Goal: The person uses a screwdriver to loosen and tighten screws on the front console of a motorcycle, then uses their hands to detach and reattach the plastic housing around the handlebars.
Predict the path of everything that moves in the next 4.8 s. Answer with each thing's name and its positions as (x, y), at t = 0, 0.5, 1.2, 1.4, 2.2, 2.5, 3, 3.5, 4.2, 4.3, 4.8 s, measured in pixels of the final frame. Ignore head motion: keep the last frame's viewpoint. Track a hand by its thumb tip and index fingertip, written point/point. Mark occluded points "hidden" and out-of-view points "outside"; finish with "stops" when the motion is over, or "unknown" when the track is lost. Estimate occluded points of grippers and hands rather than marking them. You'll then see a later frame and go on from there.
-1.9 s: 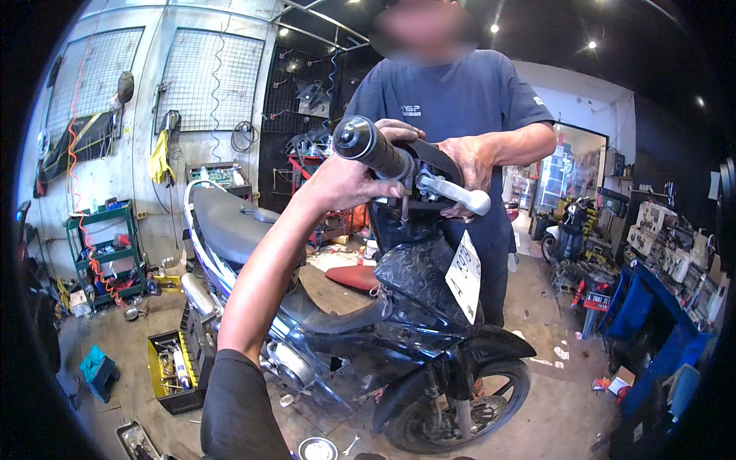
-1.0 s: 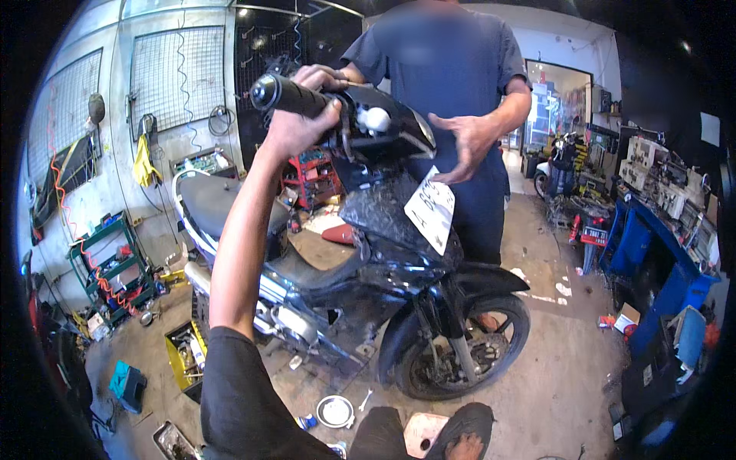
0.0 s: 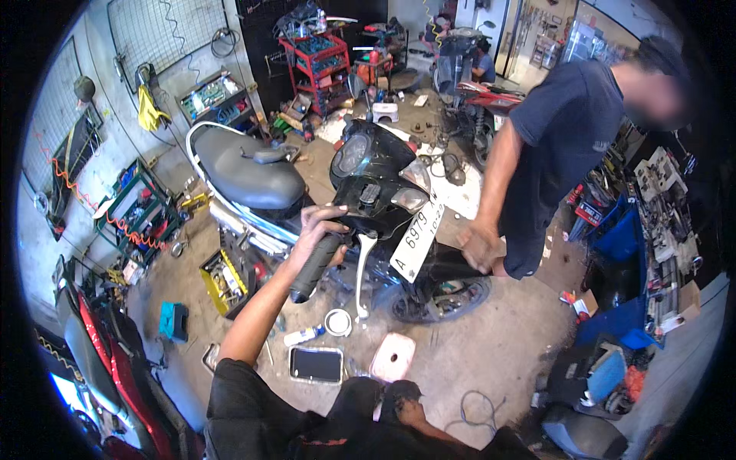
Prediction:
left hand: (345, 247)/(344, 228) (357, 218)/(325, 204) (337, 204)/(320, 218) (327, 209)/(320, 222) (322, 214)/(320, 220) (337, 205)/(317, 218) (317, 201)/(326, 218) (361, 231)/(325, 228) (372, 230)/(330, 229) (376, 224)/(334, 230) (381, 219)/(337, 225)
right hand: (396, 406)/(399, 402) (439, 373)/(442, 372) (391, 183)/(386, 165) (384, 201)/(375, 182) (394, 199)/(388, 191) (393, 198)/(387, 189) (429, 204)/(426, 195) (415, 203)/(411, 196) (419, 187)/(414, 180) (431, 189)/(427, 181) (399, 162)/(397, 156)

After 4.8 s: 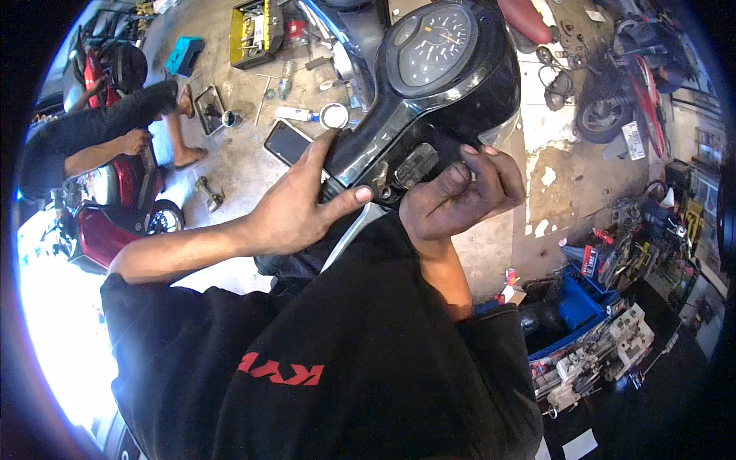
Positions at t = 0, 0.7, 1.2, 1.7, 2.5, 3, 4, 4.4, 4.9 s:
black plastic handlebar housing with speedometer: (428, 98) (427, 103) (431, 105) (422, 97) (420, 111) (428, 108) (435, 101) (431, 100) (418, 94)
left hand: (366, 196)/(329, 135) (363, 190)/(330, 131) (349, 185)/(326, 131) (322, 169)/(314, 118) (345, 176)/(323, 128) (350, 178)/(328, 130) (360, 188)/(326, 137) (356, 190)/(329, 127) (377, 211)/(331, 130)
right hand: (450, 169)/(460, 151) (467, 168)/(480, 155) (507, 228)/(510, 222) (364, 226)/(372, 222) (481, 209)/(485, 197) (453, 191)/(465, 190) (422, 204)/(451, 203) (425, 206)/(451, 204) (403, 187)/(370, 124)

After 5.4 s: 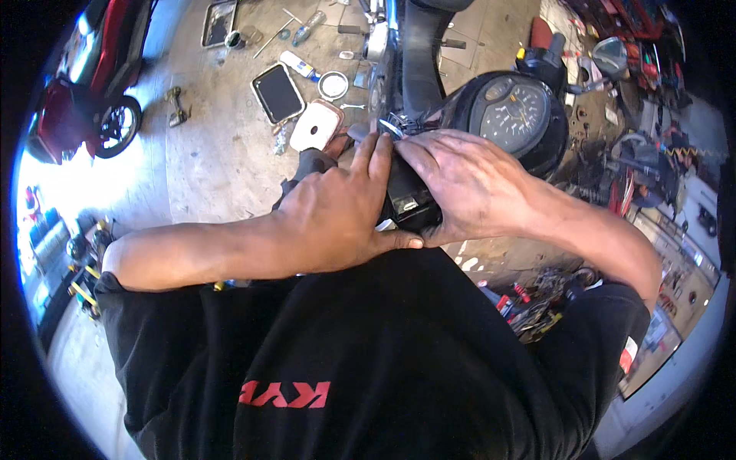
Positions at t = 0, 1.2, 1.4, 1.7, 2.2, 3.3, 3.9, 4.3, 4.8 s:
black plastic handlebar housing with speedometer: (474, 144) (484, 151) (486, 149) (485, 145) (477, 145) (486, 162) (491, 166) stops
left hand: (404, 239)/(375, 130) (407, 233)/(374, 147) (405, 235)/(377, 148) (405, 242)/(376, 152) (403, 258)/(383, 158) (393, 220)/(380, 142) (392, 212)/(376, 137) (396, 214)/(378, 137) (408, 202)/(383, 137)
right hand: (421, 226)/(407, 139) (456, 217)/(416, 147) (479, 204)/(446, 142) (475, 207)/(450, 147) (477, 212)/(465, 152) (441, 242)/(460, 232) (441, 246)/(460, 241) (445, 243)/(462, 240) (451, 241)/(466, 237)

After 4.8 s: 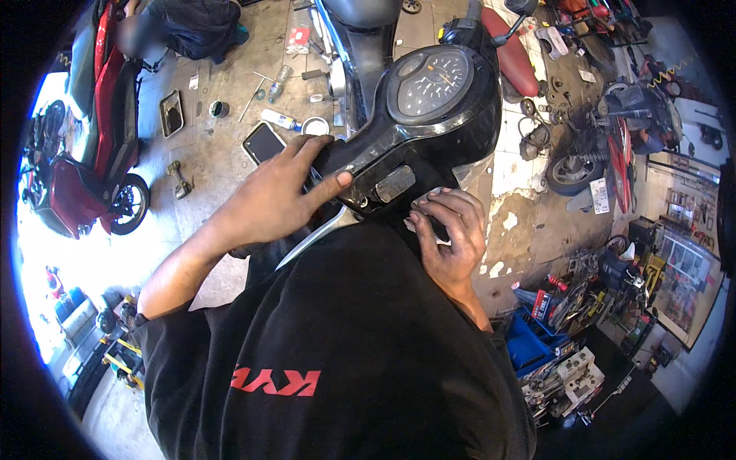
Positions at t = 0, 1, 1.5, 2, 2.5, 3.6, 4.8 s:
black plastic handlebar housing with speedometer: (420, 127) (404, 122) (408, 121) (400, 135) (396, 135) (399, 138) (389, 122)
left hand: (345, 179)/(321, 138) (384, 133)/(396, 139) (357, 138)/(384, 129) (313, 188)/(350, 138) (315, 190)/(338, 149) (313, 184)/(333, 144) (366, 126)/(366, 118)
right hand: (415, 214)/(424, 204) (382, 222)/(380, 219) (372, 230)/(370, 228) (356, 233)/(363, 221) (343, 222)/(366, 217) (338, 212)/(365, 213) (350, 229)/(370, 218)

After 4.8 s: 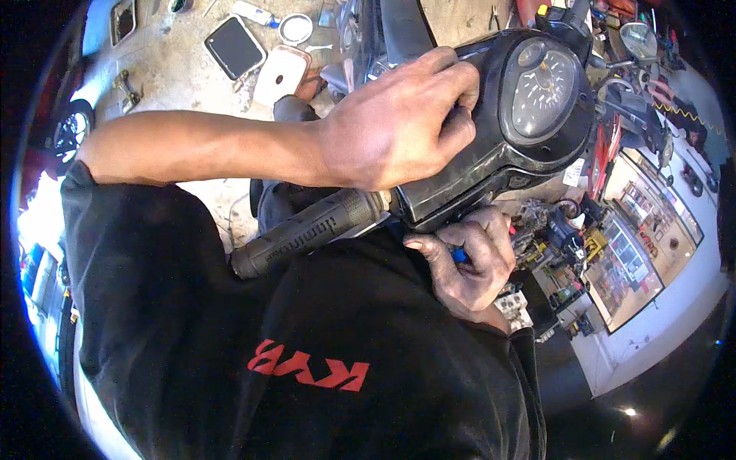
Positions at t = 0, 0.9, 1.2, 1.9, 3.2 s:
black plastic handlebar housing with speedometer: (495, 132) (496, 122) (497, 123) (500, 117) (509, 122)
left hand: (460, 120)/(459, 104) (464, 128)/(460, 92) (465, 138)/(460, 94) (461, 133)/(456, 94) (411, 227)/(411, 123)
right hand: (404, 243)/(436, 240) (389, 226)/(421, 231) (387, 222)/(419, 229) (387, 226)/(418, 230) (426, 217)/(436, 124)

